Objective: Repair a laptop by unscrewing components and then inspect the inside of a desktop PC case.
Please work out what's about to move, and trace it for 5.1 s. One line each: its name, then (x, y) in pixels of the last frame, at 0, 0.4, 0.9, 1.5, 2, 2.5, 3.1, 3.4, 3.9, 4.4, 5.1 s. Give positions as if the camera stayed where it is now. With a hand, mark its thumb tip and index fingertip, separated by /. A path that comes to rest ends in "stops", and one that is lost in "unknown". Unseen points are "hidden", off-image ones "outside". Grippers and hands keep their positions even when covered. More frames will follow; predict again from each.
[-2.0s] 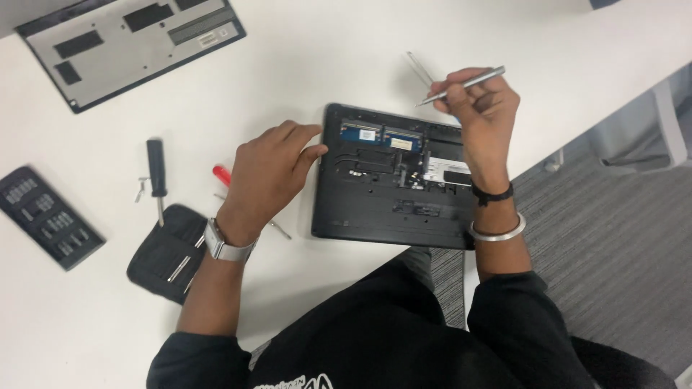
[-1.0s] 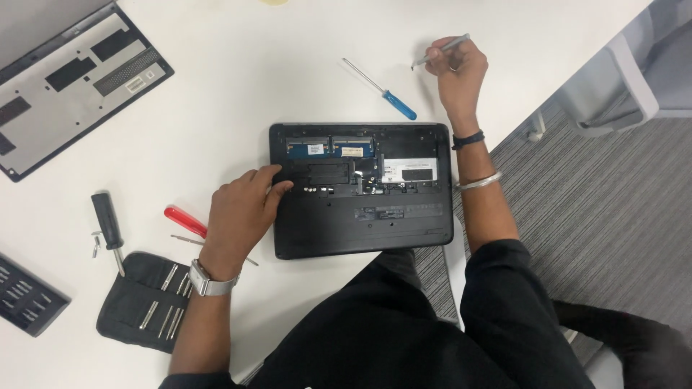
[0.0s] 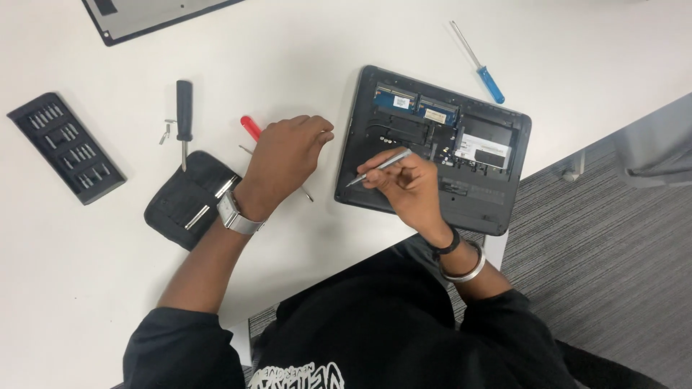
silver precision screwdriver: (381, 166) (414, 152) (452, 82) (397, 54) (401, 55) (400, 55) (402, 54) (400, 55) (391, 64) (392, 55) (399, 61)
tiny black screw: (347, 186) (374, 167) (401, 108) (361, 87) (364, 86) (365, 89) (367, 85) (366, 86) hidden hidden hidden
left hand: (329, 134)/(326, 132) (334, 132)/(329, 132) (352, 148)/(348, 139) (370, 147)/(354, 105) (370, 147)/(355, 105) (370, 148)/(356, 106) (370, 148)/(355, 106) (371, 148)/(356, 106) (368, 148)/(355, 104) (420, 68)/(407, 21) (382, 59)/(399, 46)
right hand: (371, 172)/(371, 163) (403, 155)/(401, 144) (441, 82)/(440, 71) (386, 57)/(387, 48) (390, 57)/(390, 48) (390, 55)/(388, 49) (389, 57)/(390, 50) (386, 59)/(389, 51) (374, 68)/(377, 59) (370, 69)/(385, 64) (375, 64)/(378, 57)

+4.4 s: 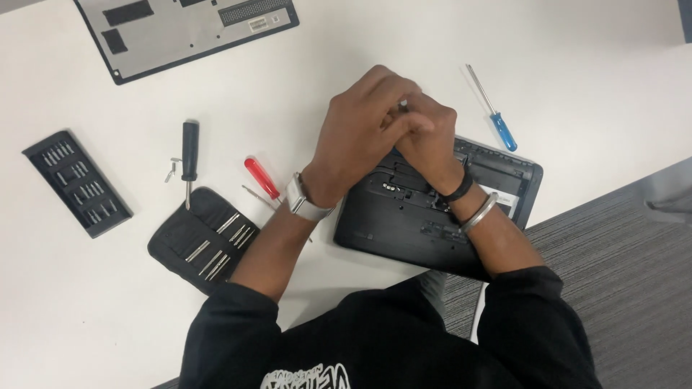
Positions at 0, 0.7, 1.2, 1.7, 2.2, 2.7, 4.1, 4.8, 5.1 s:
black laptop: (437, 200) (437, 200) (437, 200) (437, 200) (437, 200) (437, 200) (408, 159) (395, 163) (392, 167)
silver precision screwdriver: (402, 106) (409, 110) (411, 116) (396, 112) (395, 107) (404, 118) (485, 187) (487, 174) (485, 173)
laptop bottom cover panel: (186, 27) (186, 27) (186, 27) (186, 27) (186, 27) (186, 27) (186, 27) (170, 7) (223, 22)
left hand: (429, 125)/(417, 82) (393, 110)/(410, 100) (390, 114)/(408, 113) (396, 108)/(395, 104) (413, 111)/(403, 103) (376, 125)/(427, 86) (285, 121)/(285, 90) (127, 4)/outside (158, 11)/outside
right hand: (381, 113)/(395, 109) (386, 109)/(389, 103) (387, 119)/(390, 106) (379, 113)/(391, 112) (386, 109)/(404, 115) (380, 123)/(387, 119) (492, 194)/(493, 179) (493, 184)/(492, 171) (491, 187)/(490, 170)

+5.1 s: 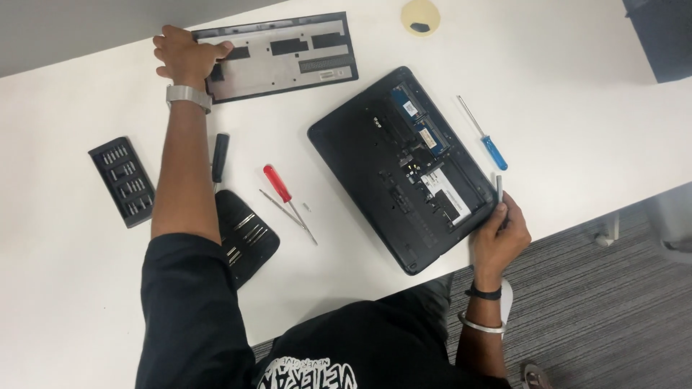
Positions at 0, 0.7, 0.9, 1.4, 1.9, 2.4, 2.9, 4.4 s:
black laptop: (404, 170) (407, 171) (403, 182) (371, 201) stops
silver precision screwdriver: (500, 193) (499, 196) (492, 210) (449, 247) (467, 258) (464, 258) (462, 255) (458, 251)
laptop bottom cover panel: (276, 57) (277, 61) (336, 92) (372, 196) (397, 193) (397, 198) (403, 191) (397, 185)
left hand: (227, 48)/(178, 34) (198, 10)/(195, 34) (278, 84)/(282, 65) (445, 257)/(441, 223) (426, 234)/(427, 207) (365, 157)/(358, 122) (375, 137)/(375, 110) (364, 135)/(366, 113)
right hand: (505, 206)/(504, 191) (509, 205)/(506, 196) (497, 222)/(494, 213) (452, 261)/(454, 245) (442, 258)/(454, 249) (438, 259)/(454, 236) (435, 254)/(456, 231) (432, 251)/(455, 225)

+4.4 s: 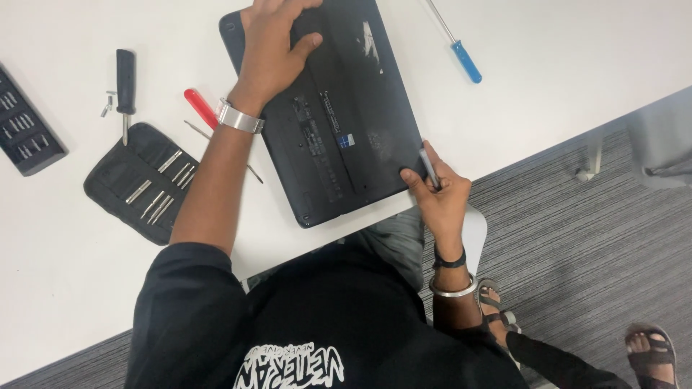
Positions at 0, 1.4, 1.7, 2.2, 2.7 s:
silver precision screwdriver: (429, 170) (435, 163) (459, 83) (413, 41) (435, 49)
left hand: (316, 39)/(316, 6) (344, 139)/(333, 64) (343, 137)/(336, 82) (330, 132)/(333, 94) (305, 116)/(276, 77)
right hand: (402, 172)/(426, 141) (420, 162)/(432, 174) (454, 89)/(436, 101) (396, 59)/(386, 80) (425, 50)/(420, 81)

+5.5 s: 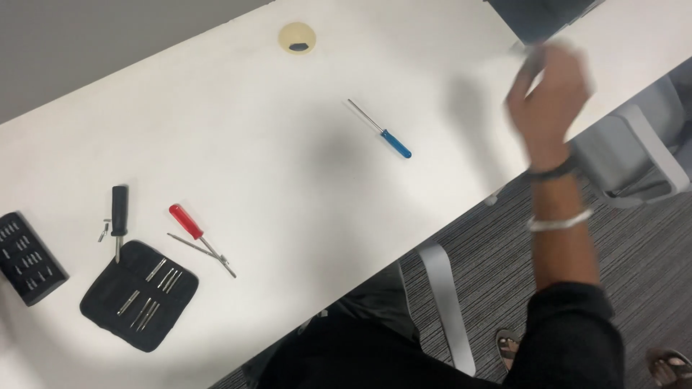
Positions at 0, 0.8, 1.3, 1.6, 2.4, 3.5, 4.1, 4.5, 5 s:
silver precision screwdriver: (535, 65) hidden hidden (476, 321) (353, 326) (311, 374) (506, 377) (495, 188) (477, 191)
open desktop PC case: (541, 15) hidden hidden (329, 165) (331, 160) (300, 194) (294, 180) (311, 193) (333, 226)
multicolored power cable bundle: hidden hidden (312, 135) (312, 135) (312, 135) (312, 135) (312, 135) (312, 135) (327, 160)

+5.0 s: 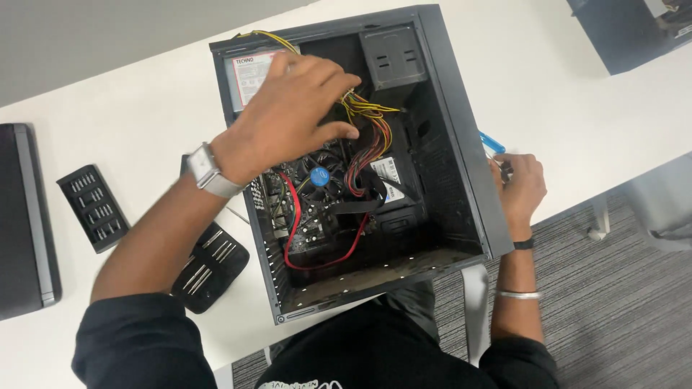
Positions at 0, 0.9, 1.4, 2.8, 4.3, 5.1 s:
multicolored power cable bundle: (359, 108) (339, 139) (356, 152) (334, 138) (352, 154) (332, 130)
left hand: (352, 132)/(352, 81) (320, 162)/(342, 134) (350, 141)/(359, 133) (274, 104)/(272, 87) (335, 176)/(347, 136) (321, 120)/(311, 110)
right hand: (489, 162)/(497, 161) (484, 157)/(493, 162) (529, 143)/(524, 151) (381, 200)/(378, 200) (376, 160)/(381, 146) (351, 218)/(336, 184)

